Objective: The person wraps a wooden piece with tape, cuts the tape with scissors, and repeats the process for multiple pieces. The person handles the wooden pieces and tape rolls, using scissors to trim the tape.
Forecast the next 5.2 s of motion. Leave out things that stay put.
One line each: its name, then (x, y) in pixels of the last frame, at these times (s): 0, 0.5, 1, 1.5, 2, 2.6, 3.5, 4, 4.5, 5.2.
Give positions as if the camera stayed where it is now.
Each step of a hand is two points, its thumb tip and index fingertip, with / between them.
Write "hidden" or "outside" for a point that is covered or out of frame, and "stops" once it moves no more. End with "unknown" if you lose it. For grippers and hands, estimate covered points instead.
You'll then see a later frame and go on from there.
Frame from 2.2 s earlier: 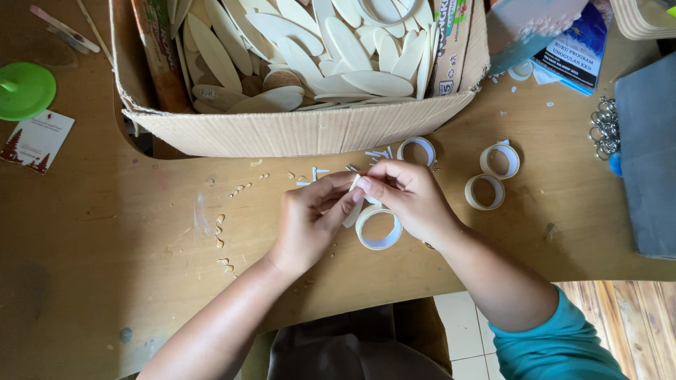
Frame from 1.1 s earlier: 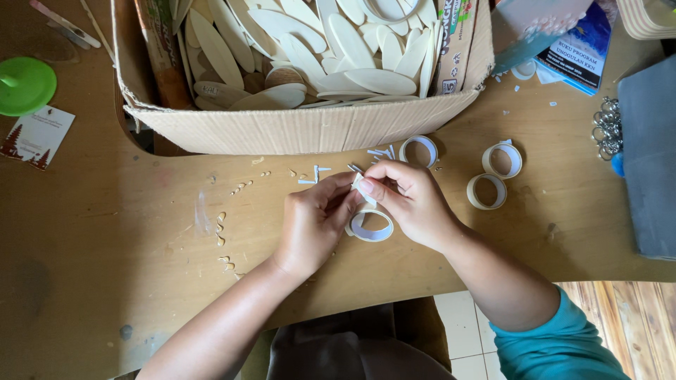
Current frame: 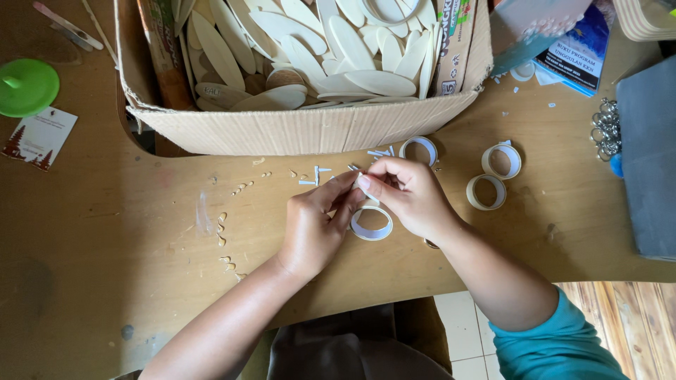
oval wooden piece: (355, 198) (356, 196) (364, 190) (342, 170) (344, 174) (349, 183) (345, 183) (348, 184) (352, 181) (358, 179)
roll of white tape: (371, 222) (367, 220) (369, 210) (365, 192) (390, 189) (385, 195) (383, 195) (380, 202) stops
left hand: (357, 195)/(357, 173) (356, 185)/(358, 173) (360, 183)/(364, 170) (343, 164)/(342, 154) (350, 166)/(350, 154) (343, 175)/(347, 165) (349, 175)/(351, 165) (350, 180)/(354, 171) (359, 175)/(363, 168) (350, 185)/(350, 167)
right hand: (361, 181)/(359, 191) (370, 175)/(361, 188) (380, 163)/(367, 176) (340, 199)/(351, 166) (379, 188)/(372, 177) (369, 194)/(366, 208) (370, 194)/(356, 197) (362, 192)/(358, 211) (367, 190)/(361, 209) (365, 193)/(364, 214)

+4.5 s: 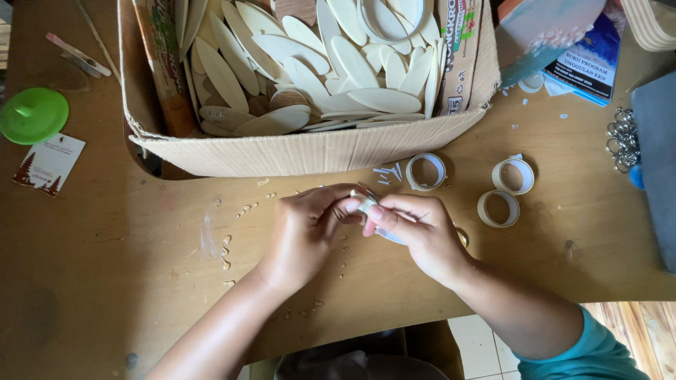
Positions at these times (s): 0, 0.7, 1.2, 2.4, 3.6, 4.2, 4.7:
left hand: (364, 197)/(368, 190) (356, 206)/(356, 186) (361, 208)/(365, 173) (357, 209)/(368, 189) (364, 205)/(369, 196) (349, 195)/(352, 186) (347, 191)/(349, 182)
right hand: (374, 210)/(368, 230) (371, 214)/(371, 236) (376, 221)/(371, 242) (374, 219)/(373, 239) (373, 219)/(371, 240) (377, 216)/(370, 226) (377, 219)/(376, 211)

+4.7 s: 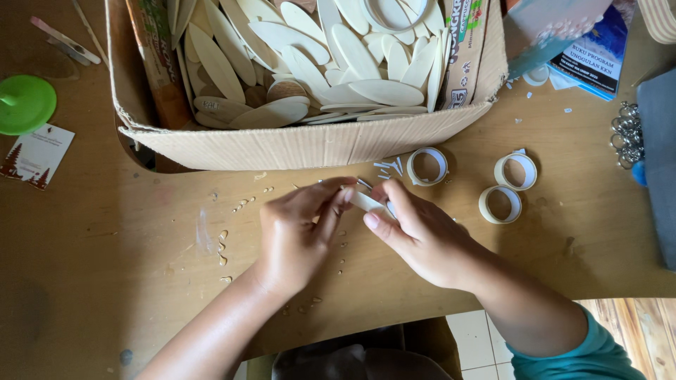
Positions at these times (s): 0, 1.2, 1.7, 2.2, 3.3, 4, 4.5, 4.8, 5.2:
oval wooden piece: (357, 194) (358, 201) (375, 207) (366, 185) (372, 198) stops
roll of white tape: (387, 211) (406, 210) (415, 208) (408, 219) (412, 223) (409, 233) (408, 234) (405, 231) (405, 228)
left hand: (347, 186)/(349, 177) (330, 175)/(340, 176) (350, 191)/(357, 182) (348, 193)/(349, 188) (345, 196)/(349, 195) (348, 199)/(352, 198) (349, 202)/(353, 201) (348, 202)/(352, 204) (359, 199)/(361, 189)
right hand: (377, 215)/(376, 206) (389, 218)/(375, 203) (409, 200)/(393, 199) (386, 207)/(392, 220) (385, 212)/(385, 236) (387, 212)/(384, 236) (388, 213)/(384, 237) (386, 208)/(382, 232) (382, 200)/(382, 224)

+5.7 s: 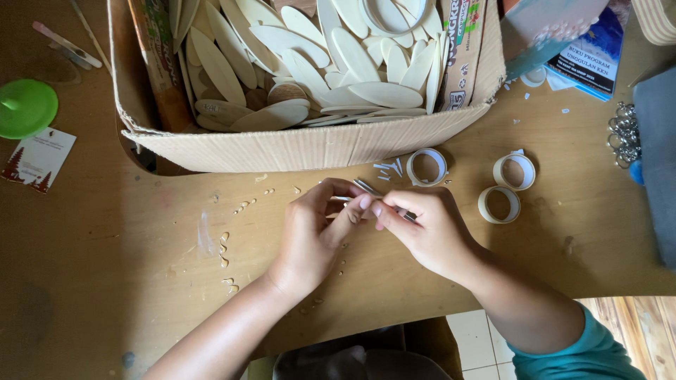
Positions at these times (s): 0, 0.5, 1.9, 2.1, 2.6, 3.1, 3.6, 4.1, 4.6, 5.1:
left hand: (370, 200)/(365, 195) (361, 201)/(370, 197) (362, 214)/(381, 191) (360, 217)/(382, 190) (362, 208)/(377, 192) (356, 206)/(372, 193) (361, 209)/(375, 198) (363, 209)/(378, 195) (365, 220)/(358, 201) (380, 209)/(390, 191)
right hand: (376, 205)/(380, 227) (383, 212)/(386, 230) (388, 210)/(392, 226) (388, 209)/(393, 225) (390, 205)/(392, 223) (388, 209)/(390, 226) (389, 210)/(392, 229) (388, 209)/(390, 228) (381, 208)/(392, 225) (382, 207)/(393, 221)

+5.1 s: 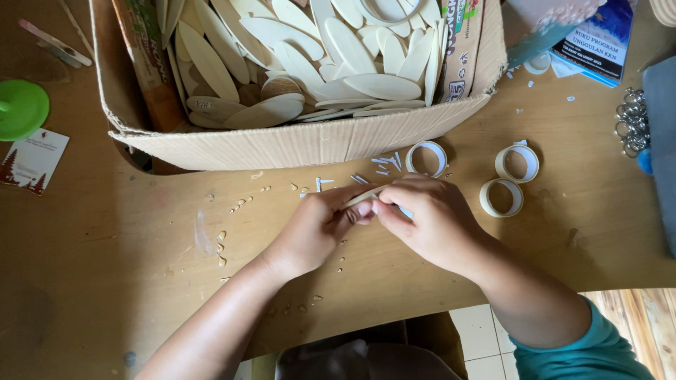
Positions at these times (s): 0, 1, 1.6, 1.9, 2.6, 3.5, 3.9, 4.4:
oval wooden piece: (363, 196) (356, 188) (359, 176) (355, 174) (352, 181) (352, 176) (346, 188) (356, 187)
roll of white tape: (404, 212) (394, 215) (400, 198) (398, 206) (402, 199) (413, 197) (409, 211) (416, 204)
left hand: (377, 205)/(388, 186) (357, 194)/(365, 180) (348, 193)/(352, 176) (338, 187)/(346, 169) (338, 192)/(342, 178) (341, 187)/(343, 169) (347, 188)/(348, 179) (349, 187)/(349, 179)
right hand: (379, 203)/(391, 217) (376, 212)/(368, 201) (380, 204)/(374, 188) (372, 214)/(369, 197) (376, 203)/(389, 197) (383, 202)/(378, 186) (384, 210)/(376, 211) (386, 202)/(387, 213)

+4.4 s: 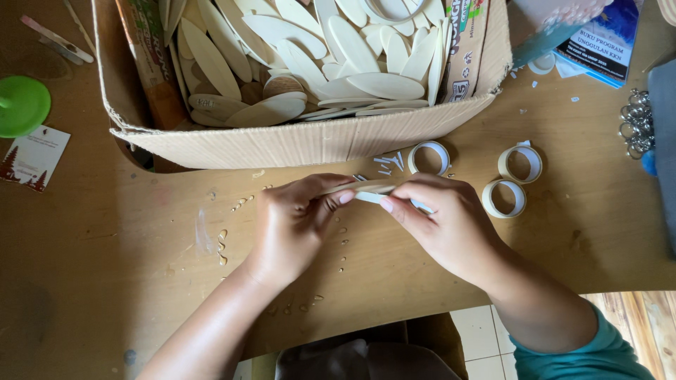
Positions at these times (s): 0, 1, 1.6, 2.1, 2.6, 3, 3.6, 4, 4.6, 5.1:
oval wooden piece: (359, 187) (359, 187) (357, 191) (367, 192) (363, 198) (364, 198) (372, 196) (374, 198) (373, 199) (366, 202)
left hand: (352, 187)/(353, 179) (348, 187)/(349, 179) (351, 199)/(356, 184) (356, 201)/(366, 195) (358, 206)/(367, 203) (364, 213)/(371, 202) (367, 205)/(376, 193) (368, 207)/(377, 196) (369, 208)/(377, 199) (366, 216)/(373, 199)

